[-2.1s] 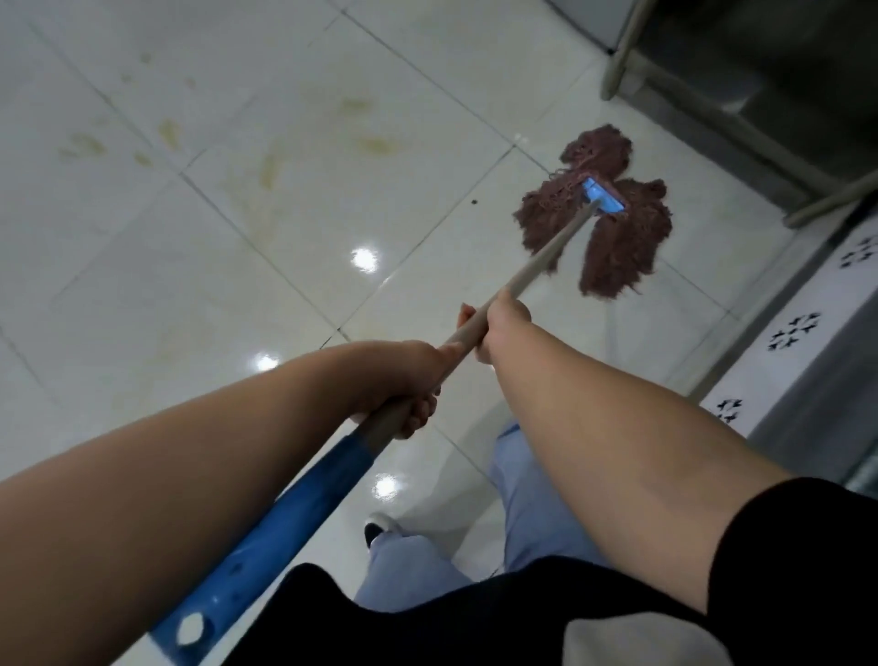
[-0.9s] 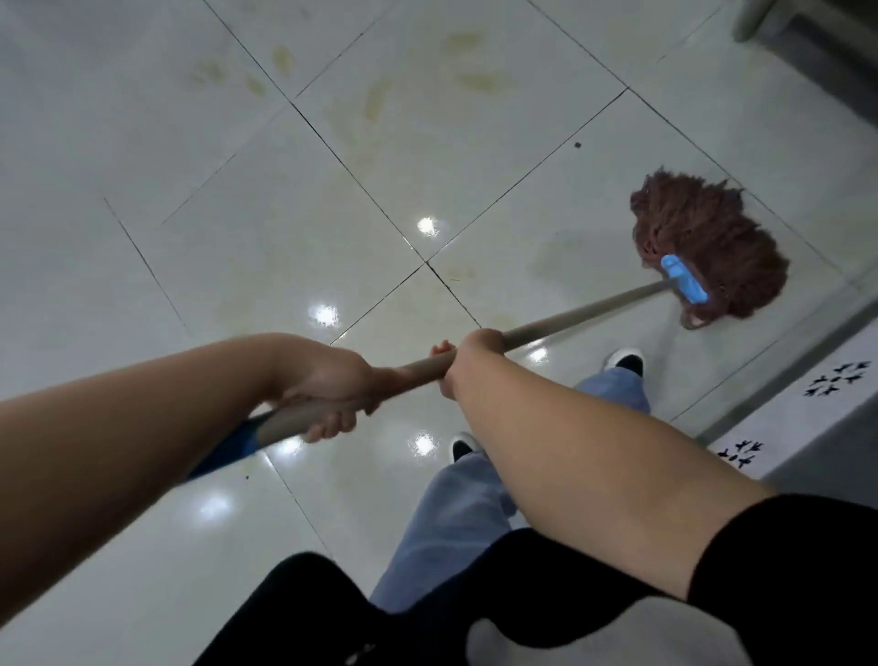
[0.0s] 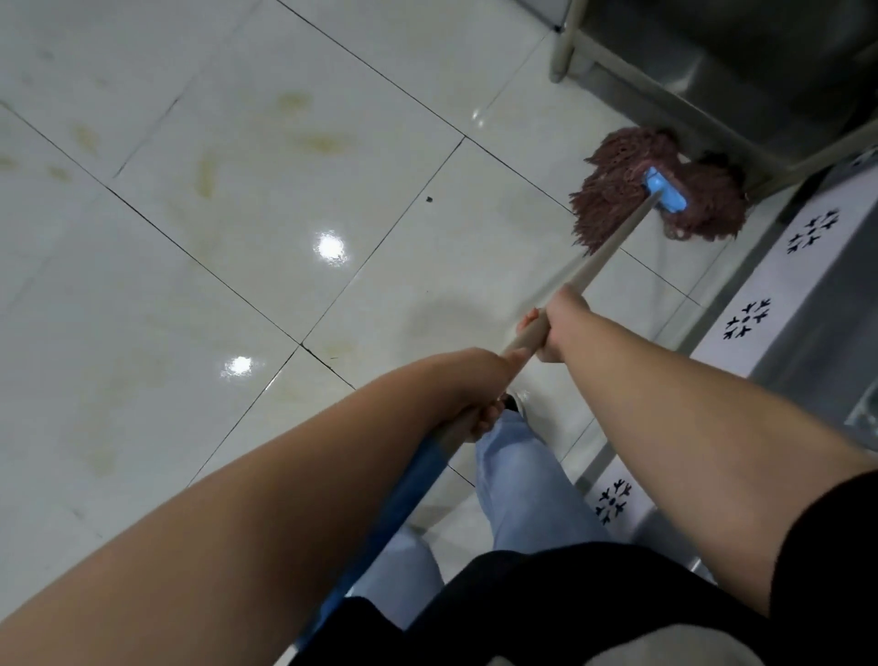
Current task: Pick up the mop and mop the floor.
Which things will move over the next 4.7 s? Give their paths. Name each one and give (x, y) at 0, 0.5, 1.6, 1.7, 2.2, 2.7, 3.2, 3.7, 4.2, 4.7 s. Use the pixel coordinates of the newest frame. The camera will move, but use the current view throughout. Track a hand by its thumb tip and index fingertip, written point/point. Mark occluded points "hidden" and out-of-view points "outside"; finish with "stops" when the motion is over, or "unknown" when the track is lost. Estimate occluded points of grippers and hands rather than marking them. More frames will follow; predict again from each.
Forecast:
string mop with brown head and beige-blue handle: (584, 275) (202, 421) (251, 344) (284, 318) (206, 376) outside (24, 586) (143, 566) outside outside
left hand: (526, 348)/(502, 400) (73, 551)/(39, 611) (189, 435)/(153, 507) (229, 404)/(212, 478) (138, 461)/(98, 517) outside outside outside outside outside
right hand: (548, 292)/(536, 303) (200, 413)/(168, 452) (267, 356)/(254, 367) (296, 338)/(286, 345) (230, 381)/(205, 400) outside (76, 568)/(43, 593) (190, 543)/(192, 561) outside outside

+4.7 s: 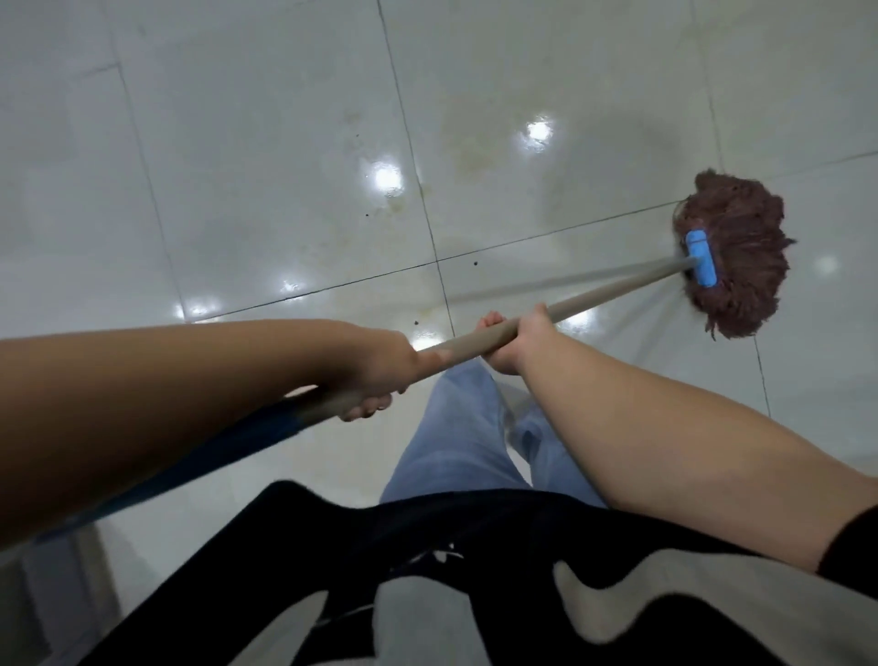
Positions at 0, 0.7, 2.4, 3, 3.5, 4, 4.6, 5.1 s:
string mop with brown head and beige-blue handle: (573, 305) (780, 322) (399, 398) (28, 494) outside (78, 470) (156, 627) outside
left hand: (454, 354)/(400, 391) (740, 358)/(675, 399) (274, 467)/(235, 510) unknown
right hand: (528, 297)/(492, 314) (712, 315)/(679, 322) (401, 394)/(399, 384) outside outside (127, 447)/(117, 463) (173, 648)/outside outside

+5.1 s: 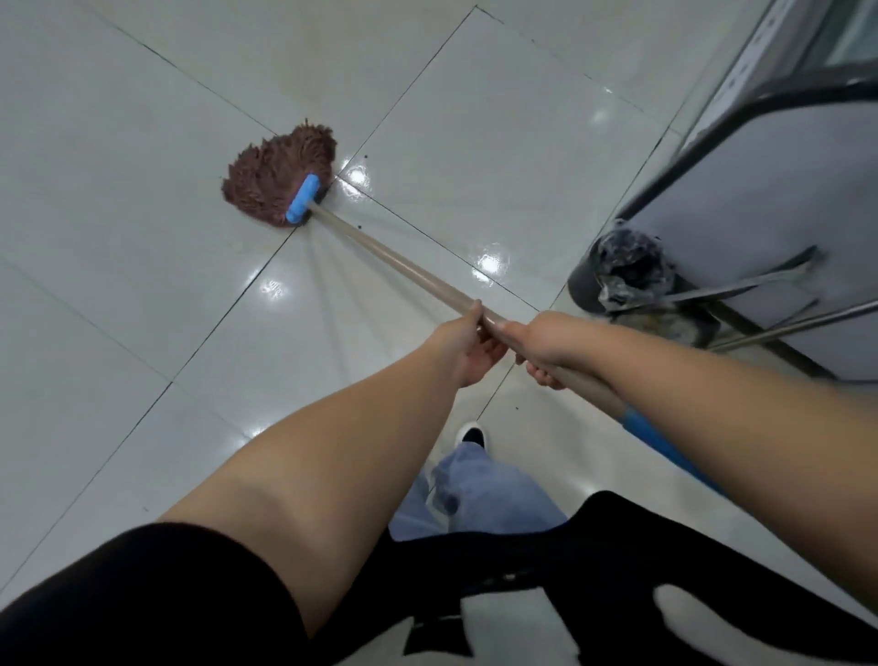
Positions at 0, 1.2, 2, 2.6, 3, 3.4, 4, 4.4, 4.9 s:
string mop with brown head and beige-blue handle: (439, 288) outside outside outside outside outside outside outside outside
left hand: (487, 301)/(503, 316) outside outside outside outside outside outside outside outside
right hand: (493, 320)/(519, 360) outside outside outside outside outside outside outside outside

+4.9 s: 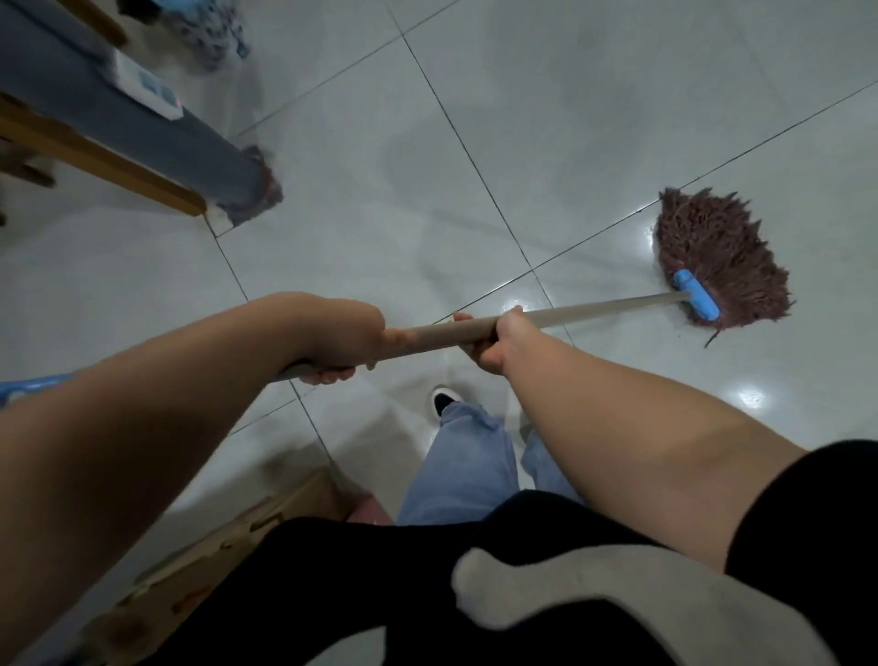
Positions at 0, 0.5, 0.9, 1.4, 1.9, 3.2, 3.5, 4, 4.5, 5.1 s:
string mop with brown head and beige-blue handle: (551, 317) (777, 238) outside outside outside outside outside outside outside outside
left hand: (412, 334)/(364, 367) (666, 250)/(624, 283) outside outside outside outside outside outside outside outside
right hand: (513, 303)/(471, 326) (701, 235)/(653, 249) outside outside outside outside outside outside outside outside

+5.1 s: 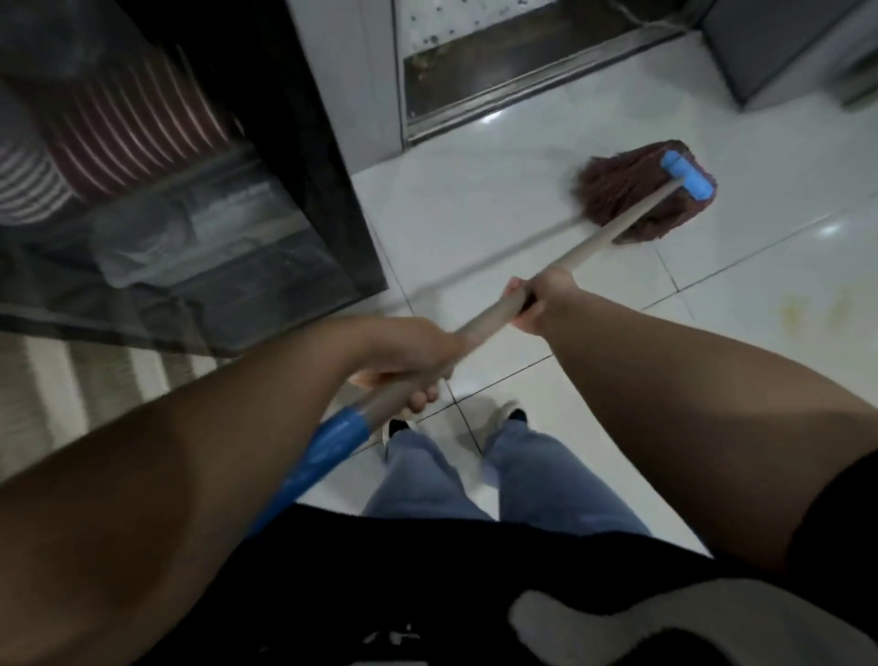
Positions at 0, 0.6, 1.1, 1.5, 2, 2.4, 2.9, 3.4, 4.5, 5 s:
string mop with brown head and beige-blue handle: (573, 257) (612, 365) (436, 404) (416, 413) (694, 281) (873, 197) outside outside outside outside
left hand: (482, 336)/(444, 378) (542, 422)/(503, 462) (293, 469)/(242, 513) (278, 484)/(228, 535) (669, 294)/(610, 320) unknown
right hand: (531, 271)/(524, 264) (564, 368)/(542, 377) (400, 387)/(377, 402) (388, 400)/(359, 415) (649, 284)/(628, 282) unknown

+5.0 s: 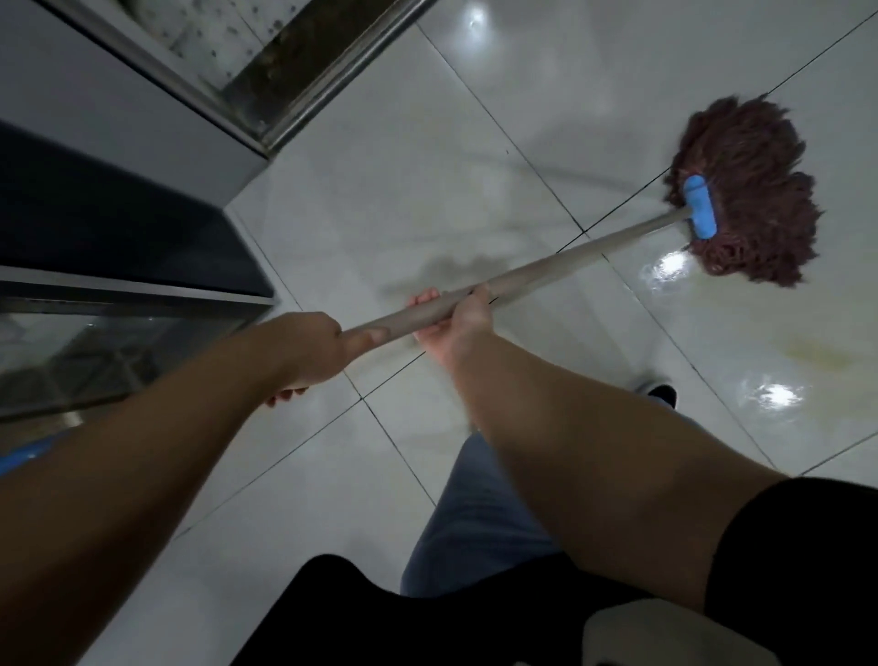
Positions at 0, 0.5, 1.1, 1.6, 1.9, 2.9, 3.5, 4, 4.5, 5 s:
string mop with brown head and beige-blue handle: (519, 279) outside outside (490, 522) (462, 548) (834, 413) outside outside (867, 600) outside
left hand: (384, 328)/(330, 369) (850, 193)/(798, 226) (877, 270)/(810, 328) (360, 663)/outside outside (743, 514)/(709, 555) outside outside outside outside
right hand: (479, 276)/(440, 290) outside/(835, 164) outside/(850, 231) (473, 487)/(447, 518) (456, 506)/(421, 542) (776, 388)/(767, 408) outside (586, 617)/(557, 640) (800, 556)/(778, 553) outside

